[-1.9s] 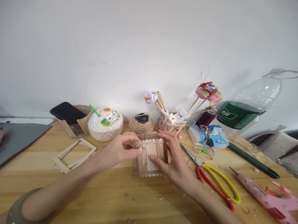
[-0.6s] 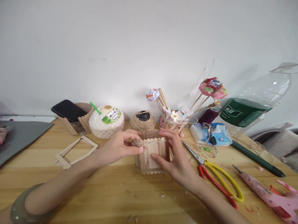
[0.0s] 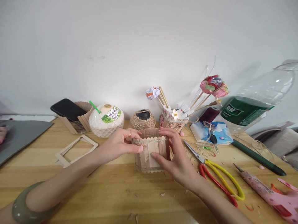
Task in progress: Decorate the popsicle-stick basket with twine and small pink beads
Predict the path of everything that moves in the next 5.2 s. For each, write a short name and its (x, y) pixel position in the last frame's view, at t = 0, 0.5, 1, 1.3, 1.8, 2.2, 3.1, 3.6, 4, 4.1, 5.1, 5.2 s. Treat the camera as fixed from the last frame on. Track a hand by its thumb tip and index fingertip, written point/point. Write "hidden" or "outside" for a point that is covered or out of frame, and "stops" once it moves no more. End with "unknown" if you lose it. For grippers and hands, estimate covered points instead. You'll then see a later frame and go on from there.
left hand: (145, 149)/(142, 148) (138, 146)/(144, 147) (146, 144)/(145, 147) (146, 145)/(143, 147) (146, 145)/(143, 148) (143, 135)/(144, 148) (145, 146)/(142, 148) (140, 135)/(148, 135) (146, 144)/(148, 141) (147, 146)/(148, 141) (146, 143)/(151, 134) (145, 138)/(152, 135)
right hand: (155, 152)/(158, 135) (156, 150)/(160, 133) (156, 150)/(159, 133) (155, 151)/(159, 133) (155, 151)/(159, 133) (156, 150)/(159, 132) (155, 150)/(159, 133) (157, 148)/(164, 138) (157, 149)/(164, 138) (156, 150)/(163, 139) (158, 148)/(163, 133) (158, 148)/(163, 133)

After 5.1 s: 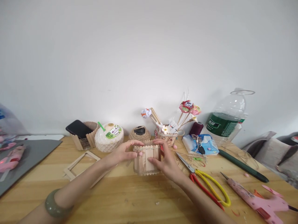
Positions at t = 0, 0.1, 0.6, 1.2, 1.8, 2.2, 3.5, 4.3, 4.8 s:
popsicle-stick basket: (148, 158) (148, 158) (147, 159) (147, 159) (152, 167) (149, 155) (142, 151) (151, 162) (143, 148)
red and yellow scissors: (202, 178) (202, 178) (202, 178) (202, 178) (199, 180) (223, 189) (193, 189) (208, 175) (195, 167)
left hand: (140, 152)/(144, 146) (139, 148)/(145, 147) (143, 153)/(143, 151) (141, 162)/(143, 149) (143, 172)/(142, 165) (145, 167)/(142, 165) (143, 164)/(142, 165) (142, 166)/(142, 163) (137, 153)/(136, 148)
right hand: (150, 158)/(154, 145) (150, 157)/(154, 145) (150, 157)/(153, 146) (151, 156)/(155, 141) (211, 193)/(211, 194) (215, 187)/(223, 190) (195, 187)/(201, 190) (197, 169)/(209, 178) (199, 171)/(199, 164)

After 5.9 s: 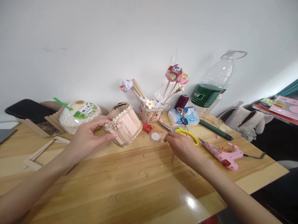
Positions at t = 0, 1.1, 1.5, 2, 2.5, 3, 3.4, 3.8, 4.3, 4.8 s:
popsicle-stick basket: (125, 126) (124, 124) (124, 123) (122, 122) (121, 121) (120, 122) (120, 122) (121, 122) (121, 122) (118, 122)
short piece of twine: (173, 160) (185, 156) hidden hidden hidden hidden (163, 154) stops
right hand: (169, 142)/(163, 145) (195, 151)/(185, 156) (164, 167)/(162, 170) (148, 153)/(146, 155) (147, 149)/(144, 152) (147, 155)/(143, 158) (127, 165)/(121, 169) (143, 160)/(138, 162) (133, 168)/(130, 173) (149, 177)/(132, 169)

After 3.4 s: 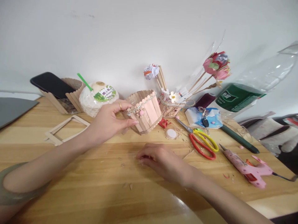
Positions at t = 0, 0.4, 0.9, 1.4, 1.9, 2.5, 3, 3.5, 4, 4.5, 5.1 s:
popsicle-stick basket: (145, 112) (145, 113) (145, 113) (142, 112) (143, 110) (143, 109) (143, 110) (142, 106) stops
left hand: (139, 120)/(138, 113) (138, 121)/(138, 113) (139, 120)/(138, 112) (138, 119)/(139, 112) (136, 117)/(137, 112) (136, 117)/(136, 108) (135, 117)/(135, 111) (134, 114)/(133, 108) (136, 113)/(134, 109) (136, 114)/(134, 110) (135, 114)/(135, 106)
right hand: (144, 158)/(137, 161) (161, 156)/(156, 158) (150, 163)/(146, 167) (165, 175)/(148, 163) (189, 165)/(175, 147) (173, 202)/(162, 164) (180, 167)/(170, 148) (150, 154)/(138, 150) (145, 166)/(136, 167) (143, 161)/(130, 159) (170, 175)/(154, 162)

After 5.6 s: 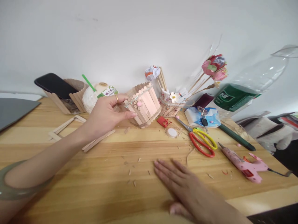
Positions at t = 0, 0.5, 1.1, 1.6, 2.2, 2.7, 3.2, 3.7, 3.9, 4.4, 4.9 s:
popsicle-stick basket: (144, 105) (144, 104) (144, 106) (144, 106) (155, 133) (161, 139) (160, 136) (161, 133) (156, 131) (157, 131) (159, 131)
left hand: (138, 113)/(137, 107) (139, 113)/(138, 106) (140, 114)/(138, 106) (141, 115)/(139, 107) (146, 132)/(151, 126) (148, 147)/(153, 125) (148, 143)/(153, 119) (150, 141)/(158, 131) (141, 135)/(152, 130) (148, 150)/(149, 140) (152, 142)/(149, 142)
right hand: (169, 205)/(158, 164) (167, 197)/(157, 161) (143, 200)/(135, 161) (140, 197)/(127, 170) (166, 168)/(166, 176) (230, 167)/(229, 185) unknown

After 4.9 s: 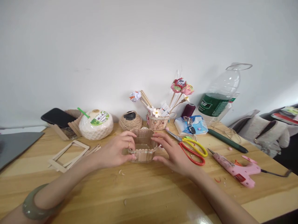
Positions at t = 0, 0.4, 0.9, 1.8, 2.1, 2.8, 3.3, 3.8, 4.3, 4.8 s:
popsicle-stick basket: (142, 146) (142, 146) (144, 145) (143, 145) (143, 145) (141, 146) (135, 139) stops
left hand: (136, 156)/(134, 157) (131, 150)/(136, 150) (132, 151)/(135, 154) (124, 136)/(124, 140) (120, 129)/(122, 133) (130, 162)/(133, 124) (128, 141)/(128, 125) (128, 141)/(127, 128) (121, 144)/(124, 121) (125, 156)/(134, 122)
right hand: (153, 158)/(151, 140) (153, 156)/(150, 140) (154, 157)/(151, 140) (155, 154)/(152, 140) (154, 154)/(151, 139) (151, 164)/(151, 135) (146, 144)/(143, 129) (146, 144)/(142, 131) (152, 139)/(148, 130) (147, 160)/(147, 151)

